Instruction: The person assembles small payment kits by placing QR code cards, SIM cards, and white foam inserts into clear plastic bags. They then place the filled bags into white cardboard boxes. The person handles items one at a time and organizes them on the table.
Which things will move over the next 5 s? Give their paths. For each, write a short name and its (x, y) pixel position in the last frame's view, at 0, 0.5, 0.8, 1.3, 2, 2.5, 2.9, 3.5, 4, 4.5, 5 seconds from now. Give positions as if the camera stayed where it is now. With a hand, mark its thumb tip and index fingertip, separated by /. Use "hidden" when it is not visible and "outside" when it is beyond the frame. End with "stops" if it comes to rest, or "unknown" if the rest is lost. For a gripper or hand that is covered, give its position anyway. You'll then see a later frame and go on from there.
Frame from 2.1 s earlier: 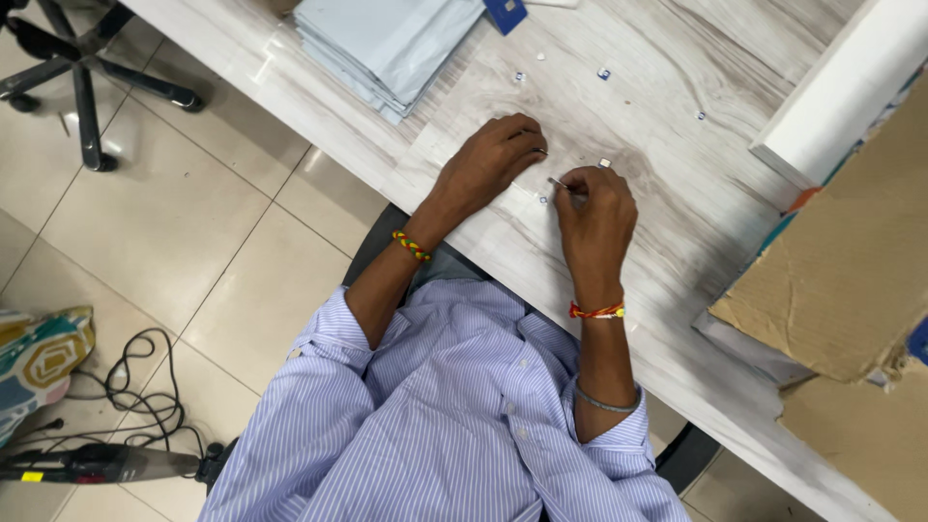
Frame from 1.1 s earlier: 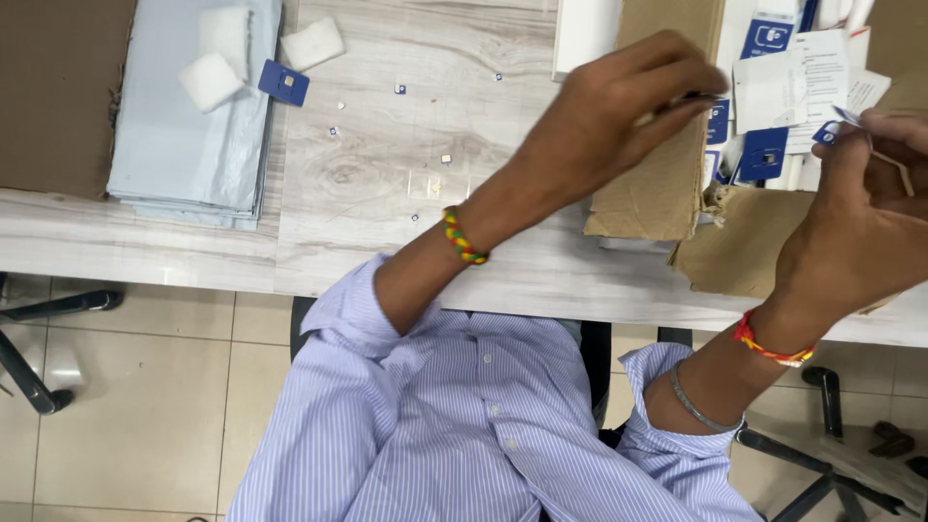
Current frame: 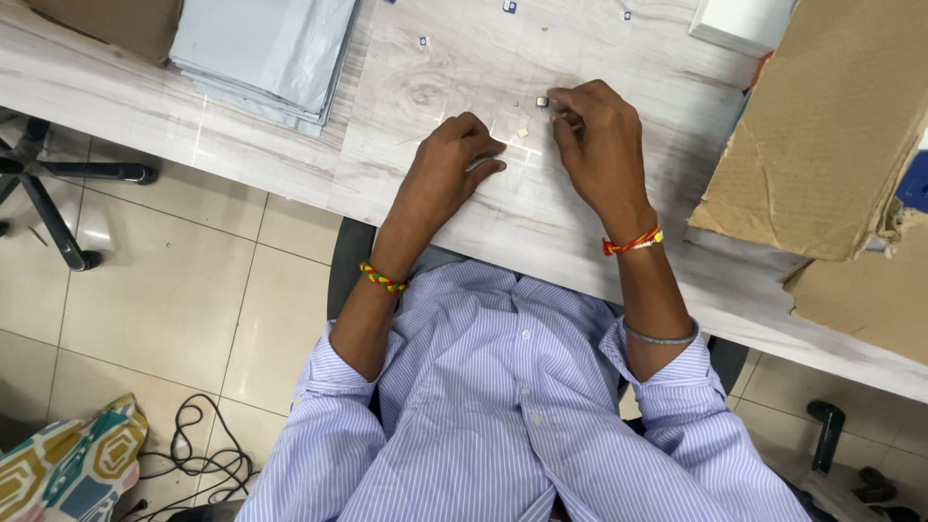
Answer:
tiny blue SIM piece: (509, 7) (509, 7) (509, 7) (509, 7) (518, 16) hidden hidden hidden (685, 111) hidden hidden
left hand: (501, 165)/(498, 145) (493, 161)/(499, 149) (522, 135)/(530, 115) (529, 132)/(527, 126) (520, 124)/(522, 106) (426, 50)/(425, 40) (429, 51)/(431, 36) (436, 63)/(434, 57) (530, 40)/(528, 28) outside (450, 15)/outside
right hand: (555, 114)/(548, 88) (588, 74)/(585, 64) (633, 19)/(635, 12) (625, 15)/(624, 15) (516, 11)/outside (513, 32)/(511, 26) (532, 73)/(529, 64) (560, 95)/(563, 87) (698, 107)/(717, 100) outside (558, 35)/outside

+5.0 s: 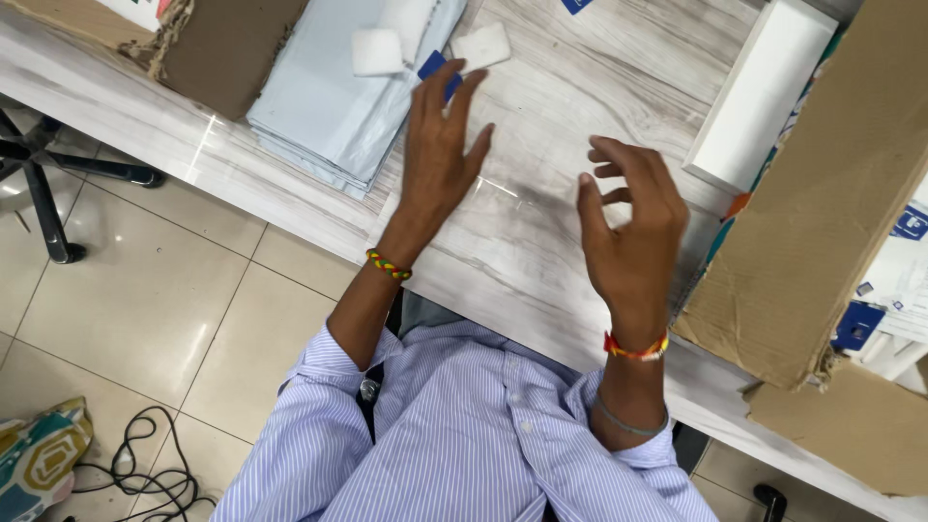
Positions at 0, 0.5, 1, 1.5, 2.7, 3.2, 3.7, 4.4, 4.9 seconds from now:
blue SIM card with gold chip: (439, 74) (438, 59) hidden hidden hidden (683, 223) (498, 203) (553, 151) (492, 179)
blue SIM card with white outline: (576, 4) (576, 4) (576, 4) outside (571, 109) (660, 196) (463, 180) (528, 126) (466, 164)
white foam square: (377, 51) (390, 29) (404, 6) (410, 12) (455, 83) (448, 154) (398, 170) (356, 190) (412, 192)
white foam insert: (410, 17) outside hidden hidden hidden hidden hidden hidden hidden
white foam rectangle: (481, 46) (481, 46) (487, 22) outside (610, 105) (669, 216) (483, 204) (539, 150) (479, 182)
left hand: (492, 124)/(483, 67) (415, 32)/outside (415, 55)/outside (405, 51)/outside (464, 119)/(431, 65) (472, 158)/(454, 136) (437, 151)/(417, 140) (398, 156)/(370, 140) (453, 166)/(430, 149)
right hand: (587, 178)/(594, 147) (427, 78)/(436, 34) (483, 38)/outside (542, 5)/outside (567, 95)/(570, 83) (668, 202)/(677, 201) (484, 199)/(495, 182) (533, 149)/(546, 136) (490, 173)/(501, 155)

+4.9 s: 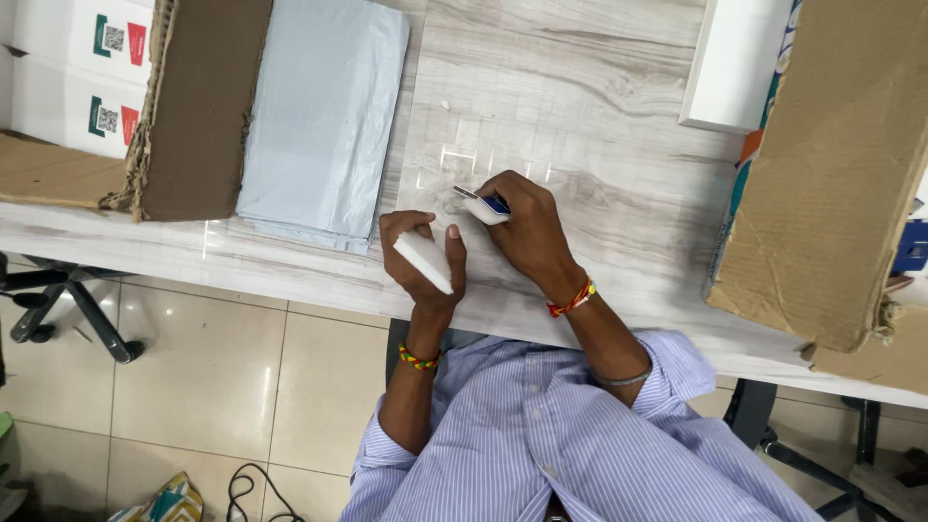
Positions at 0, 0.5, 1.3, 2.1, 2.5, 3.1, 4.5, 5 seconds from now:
blue SIM card with gold chip: (496, 204) (599, 151) hidden hidden hidden hidden hidden hidden
blue SIM card with white outline: (465, 193) (586, 131) (579, 22) (434, 164) (415, 141) (385, 106) hidden hidden
white foam square: (423, 261) (454, 248) (464, 243) (469, 278) (445, 326) (424, 412) hidden hidden
white foam rectangle: (484, 212) (586, 154) (603, 53) (450, 185) (505, 32) (407, 111) hidden hidden
left hand: (456, 224)/(428, 216) (471, 222)/(450, 213) (478, 219)/(456, 209) (484, 234)/(460, 231) (463, 275)/(432, 280) (451, 342)/(412, 350) outside outside
right hand: (493, 203)/(499, 184) (575, 160)/(589, 150) (587, 55)/(597, 46) (443, 190)/(451, 171) (495, 44)/(501, 34) (410, 114)/(401, 97) outside outside

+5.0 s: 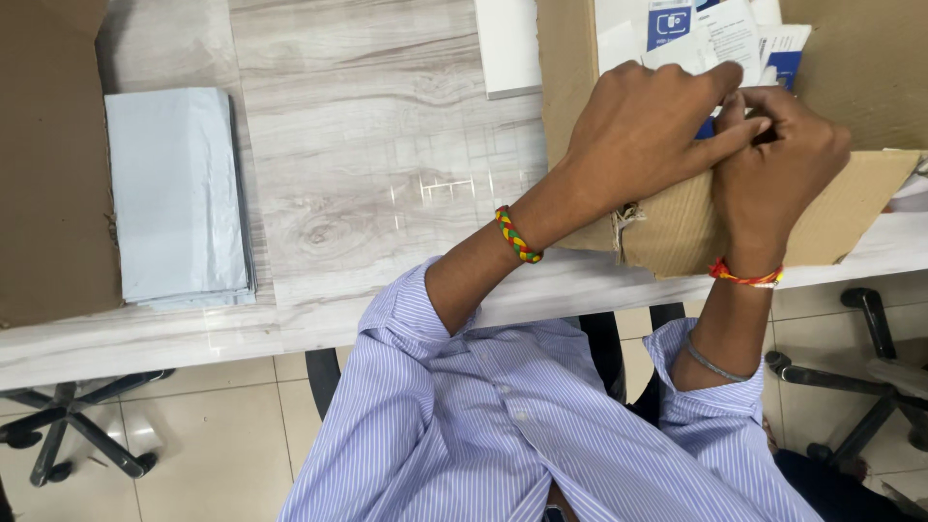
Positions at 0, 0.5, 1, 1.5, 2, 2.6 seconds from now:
cardboard box of cards and foam scraps: (732, 87) (714, 95) (723, 99) (733, 55) (716, 29) (729, 35)
left hand: (754, 124)/(729, 85) (658, 208)/(659, 167) (619, 215)/(567, 142) (603, 217)/(573, 165) (573, 228)/(545, 235) (602, 219)/(591, 152)
right hand: (736, 102)/(733, 103) (695, 146)/(717, 166) (662, 192)/(733, 125) (644, 230)/(725, 185) (748, 197)/(773, 201) (666, 190)/(714, 139)

